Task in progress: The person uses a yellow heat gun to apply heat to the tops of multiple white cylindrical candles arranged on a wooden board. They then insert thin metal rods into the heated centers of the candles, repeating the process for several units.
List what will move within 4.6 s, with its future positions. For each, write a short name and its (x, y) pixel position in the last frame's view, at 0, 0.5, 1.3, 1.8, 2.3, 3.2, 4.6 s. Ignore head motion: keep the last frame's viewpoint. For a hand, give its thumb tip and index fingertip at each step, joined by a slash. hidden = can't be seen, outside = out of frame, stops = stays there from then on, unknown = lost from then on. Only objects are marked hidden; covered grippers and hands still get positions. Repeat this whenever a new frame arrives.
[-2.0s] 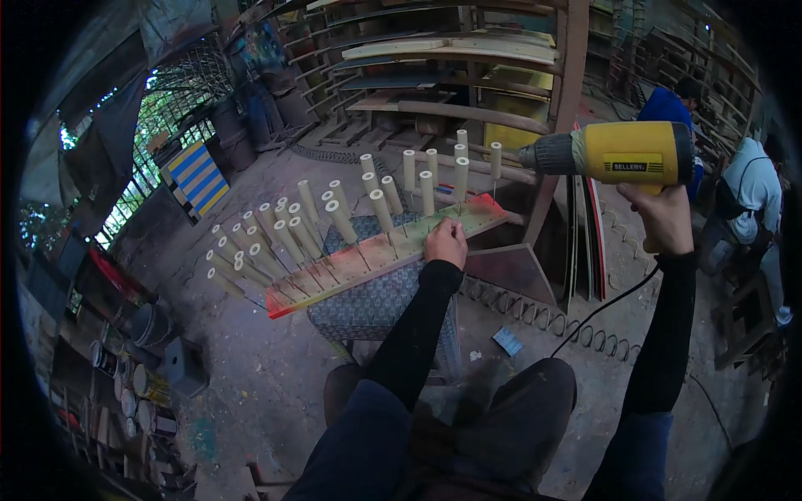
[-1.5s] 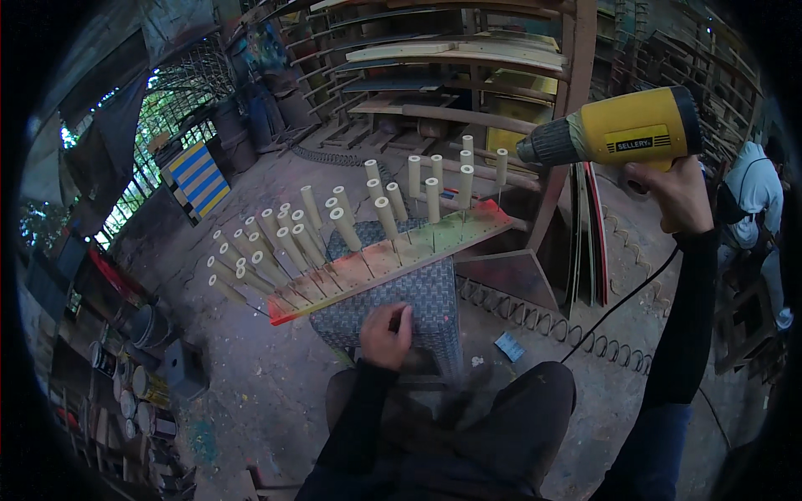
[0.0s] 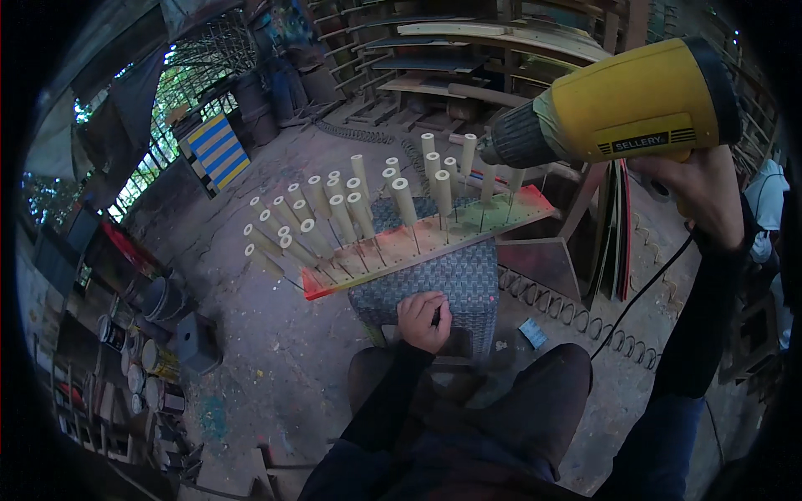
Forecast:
yellow heat gun: (624, 104) (579, 100) (584, 96) (539, 73) (500, 56) (335, 54) (555, 305)
left hand: (444, 305)/(445, 300) (445, 305)/(445, 300) (396, 273)/(383, 260) (399, 276)/(382, 261) (400, 276)/(381, 260) (403, 277)/(385, 259) (332, 284)/(324, 281)
right hand: (636, 168)/(640, 126) (609, 167)/(606, 141) (613, 164)/(610, 133) (576, 153)/(568, 111) (542, 138)/(532, 84) (390, 126)/(382, 24) (587, 300)/(628, 267)

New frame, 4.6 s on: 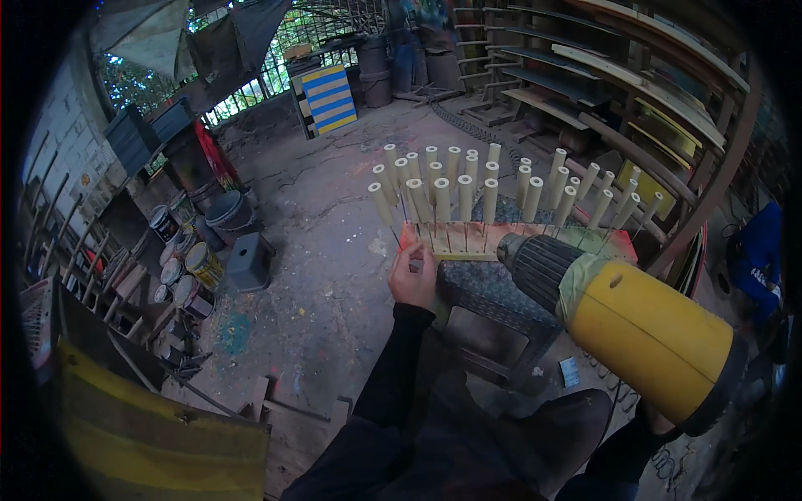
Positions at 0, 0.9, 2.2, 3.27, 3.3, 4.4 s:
yellow heat gun: (633, 328) (622, 348) (627, 354) (650, 359) (651, 360) (667, 360)
left hand: (428, 250)/(420, 245) (435, 250)/(430, 250) (429, 268)/(431, 261) (470, 278)/(471, 275) (469, 278)/(471, 276) (526, 218)/(515, 206)
right hand: (657, 333)/(696, 313) (643, 371)/(662, 358) (605, 383)/(625, 363) (622, 378)/(642, 362) (622, 378)/(642, 362) (643, 378)/(652, 373)

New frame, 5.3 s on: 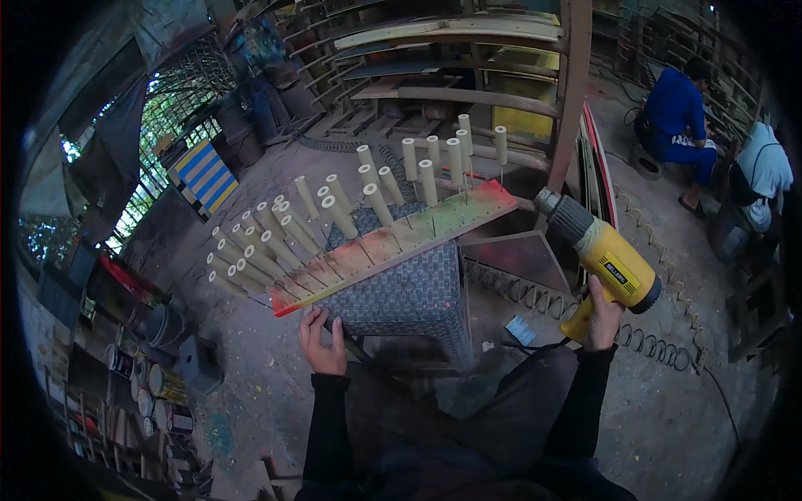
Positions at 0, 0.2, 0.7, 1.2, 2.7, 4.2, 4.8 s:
yellow heat gun: (612, 259) (611, 260) (604, 262) (593, 272) (535, 291) (496, 294) (457, 320)
left hand: (338, 323)/(326, 314) (336, 324)/(325, 315) (336, 323)/(325, 315) (335, 323)/(325, 315) (340, 324)/(328, 312) (349, 279)/(340, 268) (358, 289)/(335, 264)
right hand: (590, 281)/(595, 278) (592, 279)/(597, 276) (586, 281)/(591, 277) (575, 295)/(578, 293) (513, 319)/(518, 312) (483, 327)/(490, 314) (444, 350)/(447, 345)

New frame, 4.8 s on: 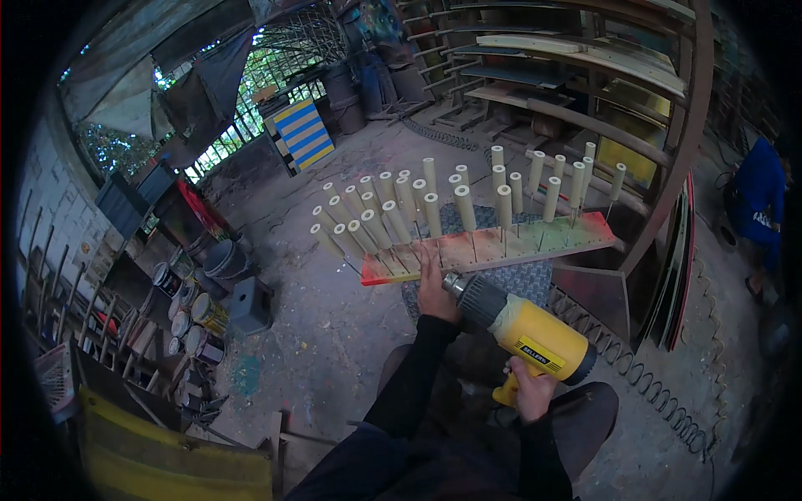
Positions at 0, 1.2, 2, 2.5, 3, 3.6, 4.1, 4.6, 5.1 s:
yellow heat gun: (535, 336) (516, 337) (524, 346) (512, 351) (519, 344) (550, 338) (586, 338) (620, 336) (640, 326)
left hand: (450, 280)/(436, 250) (463, 281)/(439, 256) (394, 268)/(387, 260) (392, 272)/(389, 269) (398, 277)/(389, 268) (402, 278)/(390, 268) (395, 276)/(385, 267) stops
right hand: (514, 360)/(518, 356) (494, 356)/(501, 354) (504, 365)/(505, 363) (490, 372)/(493, 369) (497, 362)/(497, 364) (530, 355)/(532, 354) (558, 355)/(560, 353) (595, 350)/(595, 349) (616, 339)/(619, 336)

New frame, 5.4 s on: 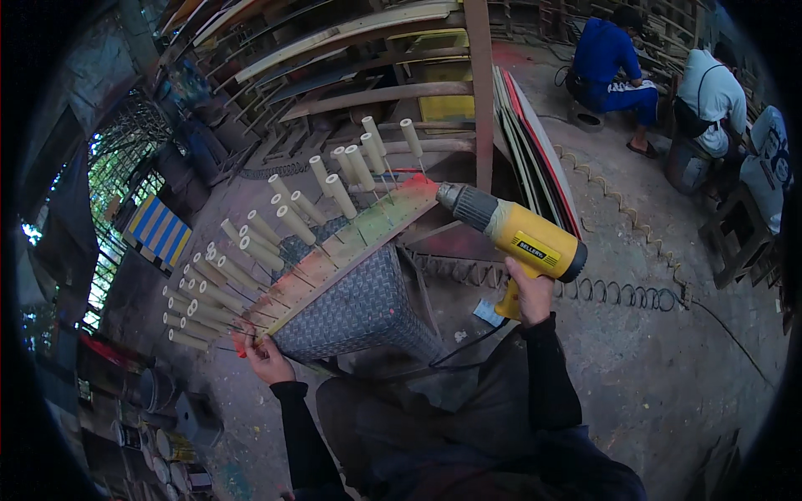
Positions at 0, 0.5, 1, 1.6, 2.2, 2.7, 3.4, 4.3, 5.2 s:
yellow heat gun: (528, 238) (527, 217) (526, 195) (519, 233) (531, 252) (528, 255) (517, 264) (512, 262) (494, 269)
left hand: (263, 338)/(251, 330) (263, 338)/(248, 329) (266, 338)/(250, 328) (274, 330)/(269, 318) (279, 204)/(283, 194) (281, 208)/(284, 197) (223, 248)/(223, 244) (216, 254)/(219, 235) (201, 270)/(198, 251)
right hand: (508, 263)/(514, 254) (509, 241)/(516, 235) (510, 224)/(515, 217) (499, 264)/(505, 253) (513, 281)/(519, 267) (512, 283)/(519, 269) (502, 295)/(505, 283) (498, 296)/(503, 280) (482, 302)/(484, 289)

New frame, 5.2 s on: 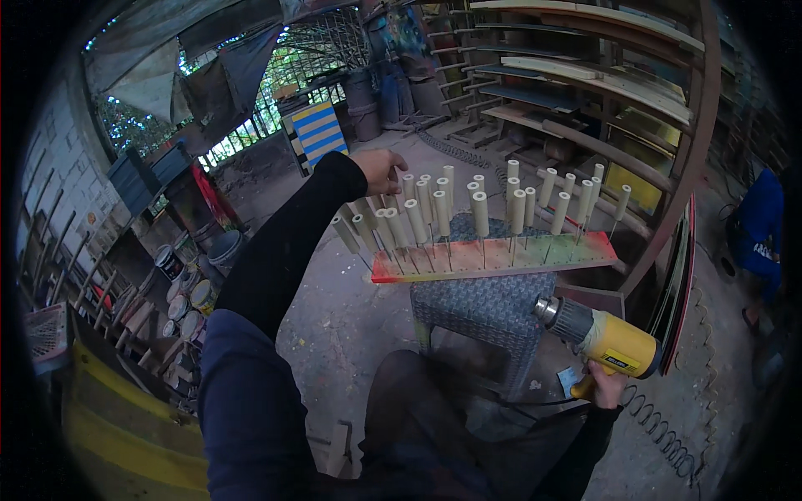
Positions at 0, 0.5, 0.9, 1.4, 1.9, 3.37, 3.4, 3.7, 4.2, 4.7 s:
yellow heat gun: (615, 343) (611, 343) (611, 345) (604, 343) (605, 345) (599, 349) (595, 347) stops
left hand: (396, 189)/(400, 172) (386, 208)/(388, 199) (386, 208)/(391, 196) (380, 218)/(383, 207) (383, 218)/(375, 210) (325, 209)/(322, 202) (313, 218)/(310, 211) (348, 238)/(335, 219) (354, 242)/(346, 230) (354, 251)/(351, 243)
right hand: (591, 363)/(598, 354) (586, 364)/(596, 350) (586, 364)/(596, 353) (579, 365)/(591, 352) (581, 366)/(592, 354) (575, 368)/(582, 360) (573, 367)/(578, 359) (565, 372)/(573, 362) stops

